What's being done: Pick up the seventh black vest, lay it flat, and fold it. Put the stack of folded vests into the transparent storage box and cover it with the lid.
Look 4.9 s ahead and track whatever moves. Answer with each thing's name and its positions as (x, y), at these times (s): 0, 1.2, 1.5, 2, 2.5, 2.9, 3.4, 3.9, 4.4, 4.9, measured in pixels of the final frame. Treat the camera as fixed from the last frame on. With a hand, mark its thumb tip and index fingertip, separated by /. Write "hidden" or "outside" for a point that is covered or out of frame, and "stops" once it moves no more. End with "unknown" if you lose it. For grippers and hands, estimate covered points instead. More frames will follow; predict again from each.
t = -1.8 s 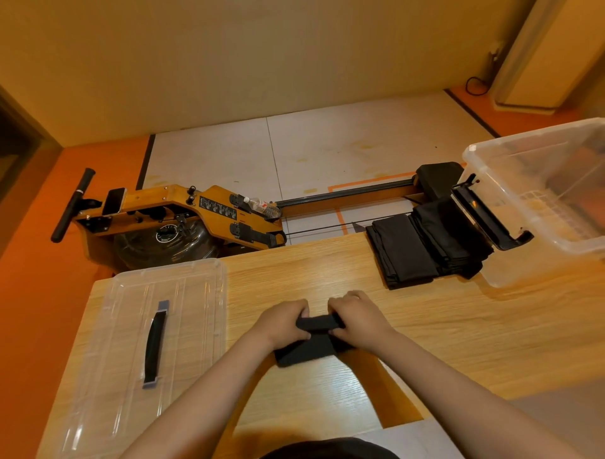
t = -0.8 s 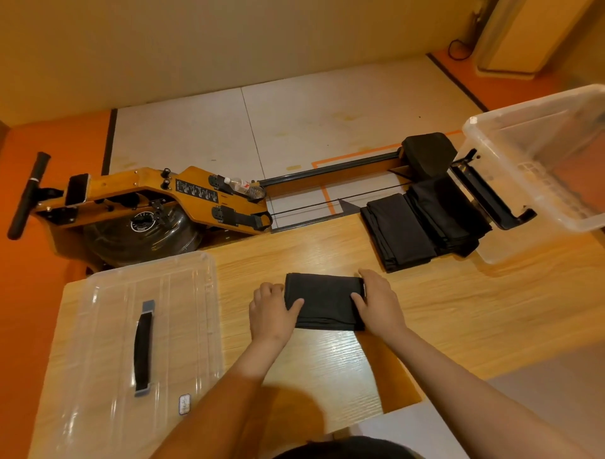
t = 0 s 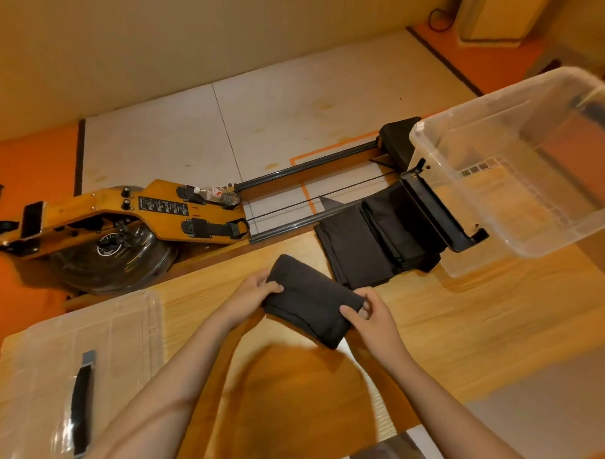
folded black vest: (313, 300) (353, 242) (346, 238) hidden hidden hidden hidden hidden hidden hidden
stack of folded black vests: (354, 248) hidden hidden (345, 247) (345, 254) (313, 285) (323, 303) (342, 258) (506, 136) (540, 147)
left hand: (284, 283)/(288, 276) (346, 232)/(332, 207) (347, 241)/(330, 222) (343, 241)/(320, 243) (346, 249)/(325, 244) (315, 277)/(288, 270) (316, 284)/(289, 261) (331, 228)/(292, 206) (424, 78)/(460, 101) (543, 116)/(513, 124)
right hand: (343, 308)/(347, 301) (360, 245)/(364, 223) (349, 245)/(357, 215) (350, 251)/(356, 232) (345, 266)/(351, 234) (317, 299)/(318, 266) (333, 297)/(324, 283) (368, 289)/(356, 249) (594, 174)/(480, 160) outside/(541, 148)

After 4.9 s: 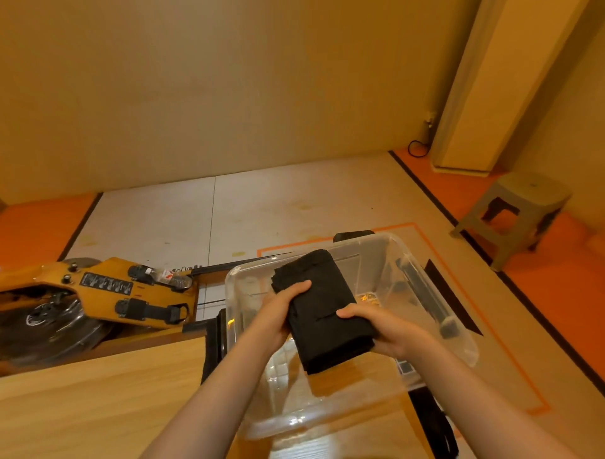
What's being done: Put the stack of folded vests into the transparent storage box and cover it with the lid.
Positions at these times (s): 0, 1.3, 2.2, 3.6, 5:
stack of folded black vests: (322, 309) (335, 339) (360, 339) (373, 334) (373, 320)
left hand: (313, 283)/(310, 282) (339, 350)/(324, 344) (343, 319)/(332, 319) (340, 315)/(324, 302) (191, 372)/(181, 357)
right hand: (331, 317)/(323, 310) (343, 344)/(347, 352) (362, 311)/(369, 311) (350, 312)/(350, 271) (204, 373)/(225, 347)

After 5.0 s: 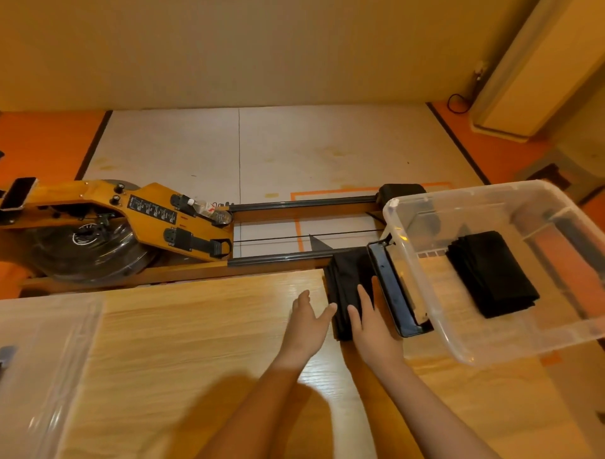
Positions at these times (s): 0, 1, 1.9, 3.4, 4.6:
stack of folded black vests: (350, 292) (345, 297) (294, 366) (485, 242) (439, 283)
left hand: (334, 301)/(306, 286) (361, 284)/(341, 294) (296, 345)/(297, 352) (497, 203)/(473, 221) (433, 261)/(408, 262)
right hand: (350, 303)/(360, 281) (354, 304)/(359, 282) (311, 359)/(307, 365) (531, 232)/(493, 238) (461, 271)/(464, 270)

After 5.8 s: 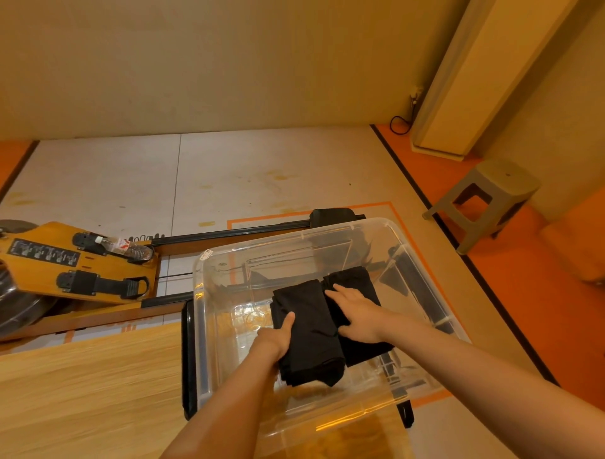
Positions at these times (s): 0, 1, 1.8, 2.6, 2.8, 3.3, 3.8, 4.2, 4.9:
stack of folded black vests: (307, 331) (303, 326) (300, 327) outside stops
transparent storage box: (321, 326) (321, 326) (321, 326) (321, 326) (321, 326) (312, 339) (132, 391) outside outside
left hand: (295, 309)/(272, 337) (305, 337)/(273, 329) (304, 381)/(281, 340) (315, 356)/(295, 304) (276, 384)/(256, 342) (199, 384)/(208, 333) outside outside outside
right hand: (332, 328)/(323, 284) (318, 369)/(301, 300) (329, 366)/(287, 311) (325, 351)/(309, 285) (351, 350)/(350, 289) (362, 346)/(364, 327) (125, 436)/(154, 425) outside outside

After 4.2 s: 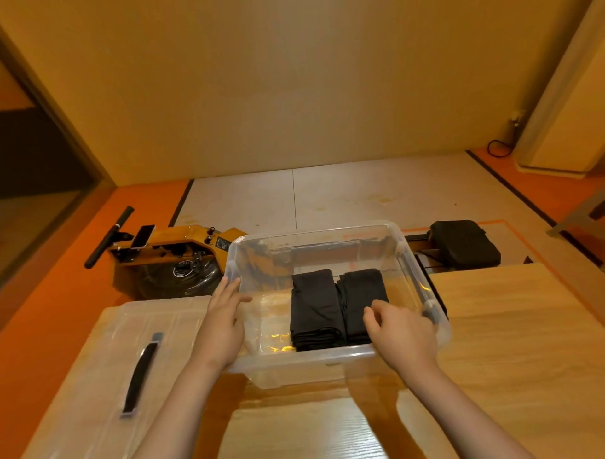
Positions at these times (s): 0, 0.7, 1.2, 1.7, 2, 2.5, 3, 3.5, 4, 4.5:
transparent storage box: (329, 303) (323, 304) (323, 303) (324, 303) (315, 324) (320, 323) stops
transparent lid with black handle: (140, 377) (136, 374) (135, 378) (165, 251) (278, 247) (318, 280) (322, 287) stops
left hand: (235, 312)/(253, 293) (161, 382)/(130, 377) (134, 378)/(127, 382) (145, 246)/(138, 236) (261, 238)/(261, 225) (304, 270)/(311, 256) (311, 278)/(314, 260) (246, 276)/(234, 252) (235, 280)/(205, 283) (229, 282)/(212, 282)
right hand: (369, 304)/(377, 326) (373, 304)/(374, 321) (372, 304)/(374, 322) (371, 303)/(371, 311) (433, 276)/(428, 263) (433, 302)/(431, 291) (433, 323)/(436, 312) (409, 275)/(433, 269) (409, 277)/(432, 290) (410, 279)/(432, 285)

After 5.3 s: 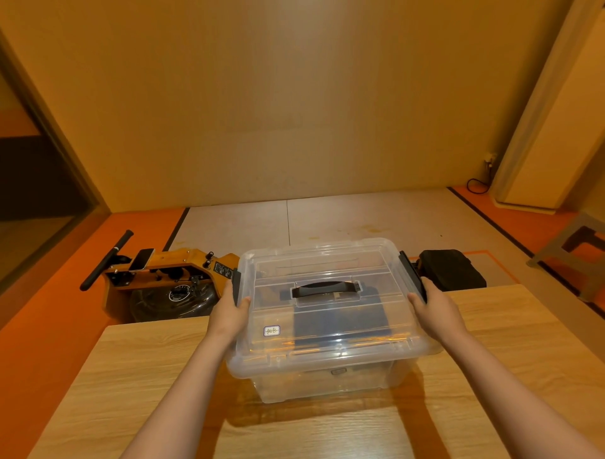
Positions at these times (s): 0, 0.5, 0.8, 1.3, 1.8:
transparent storage box: (327, 329) (327, 329) (337, 333) (366, 359) (366, 361)
transparent lid with black handle: (326, 299) (327, 300) (336, 303) (370, 328) (370, 331)
left hand: (248, 296)/(234, 278) (250, 294)/(237, 269) (263, 299)/(249, 277) (287, 325)/(270, 301) (288, 326)/(270, 302)
right hand: (408, 292)/(422, 275) (410, 292)/(411, 263) (423, 297)/(421, 266) (464, 329)/(462, 286) (462, 331)/(463, 289)

